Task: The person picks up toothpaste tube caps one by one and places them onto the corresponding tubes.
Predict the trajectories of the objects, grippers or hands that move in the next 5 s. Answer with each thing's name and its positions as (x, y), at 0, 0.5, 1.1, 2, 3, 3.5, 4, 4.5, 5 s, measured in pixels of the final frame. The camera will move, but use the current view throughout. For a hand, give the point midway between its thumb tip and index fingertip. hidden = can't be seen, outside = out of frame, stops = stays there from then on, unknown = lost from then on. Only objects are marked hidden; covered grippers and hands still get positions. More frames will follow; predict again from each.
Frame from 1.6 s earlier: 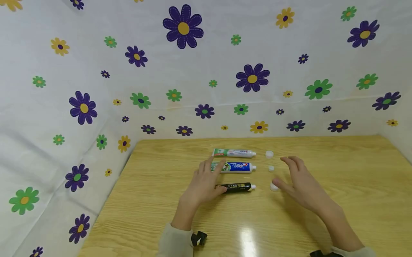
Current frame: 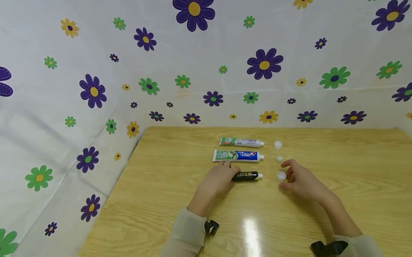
black toothpaste tube: (240, 176) (240, 177) (243, 174) (245, 160) stops
large white cap: (281, 176) (279, 177) (281, 178) (281, 160) (272, 158) (272, 158) (269, 160) stops
left hand: (229, 174) (229, 175) (235, 171) (236, 156) (234, 156) stops
right hand: (268, 173) (266, 174) (268, 175) (268, 159) (259, 159) stops

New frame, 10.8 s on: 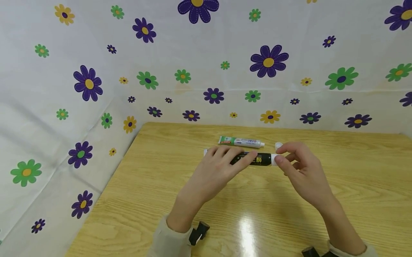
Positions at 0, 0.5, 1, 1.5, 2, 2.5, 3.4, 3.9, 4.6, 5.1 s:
black toothpaste tube: (247, 158) (247, 159) (248, 159) (247, 159) (246, 161) (246, 163) (246, 163) (244, 162) (246, 169) (249, 168)
right hand: (266, 154) (265, 160) (269, 157) (268, 158) (263, 161) (261, 164) (261, 164) (262, 163) (268, 162) (267, 161)

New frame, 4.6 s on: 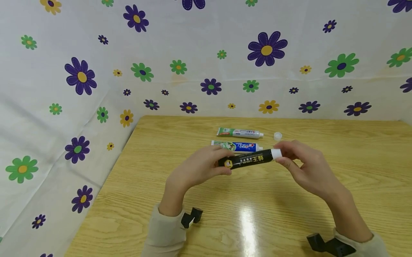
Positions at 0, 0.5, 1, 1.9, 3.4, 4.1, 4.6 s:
black toothpaste tube: (245, 161) (247, 160) (250, 154) (249, 161) (243, 171) stops
large white cap: (276, 153) (280, 153) (283, 151) (280, 163) (270, 171) (273, 175) (273, 175)
right hand: (266, 153) (266, 152) (272, 151) (265, 162) (259, 171) stops

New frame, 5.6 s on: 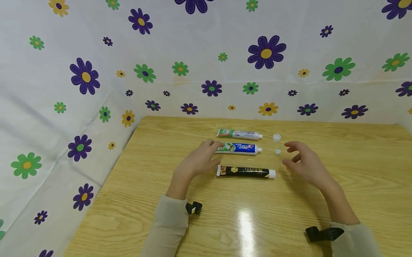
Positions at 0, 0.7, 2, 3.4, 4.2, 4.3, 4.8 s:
small white cap: (277, 152) (277, 152) (277, 149) (278, 143) (273, 147) stops
left hand: (215, 151) (224, 143) (227, 146) (226, 145) (228, 146) stops
right hand: (273, 151) (270, 150) (264, 148) (264, 143) (260, 148) stops

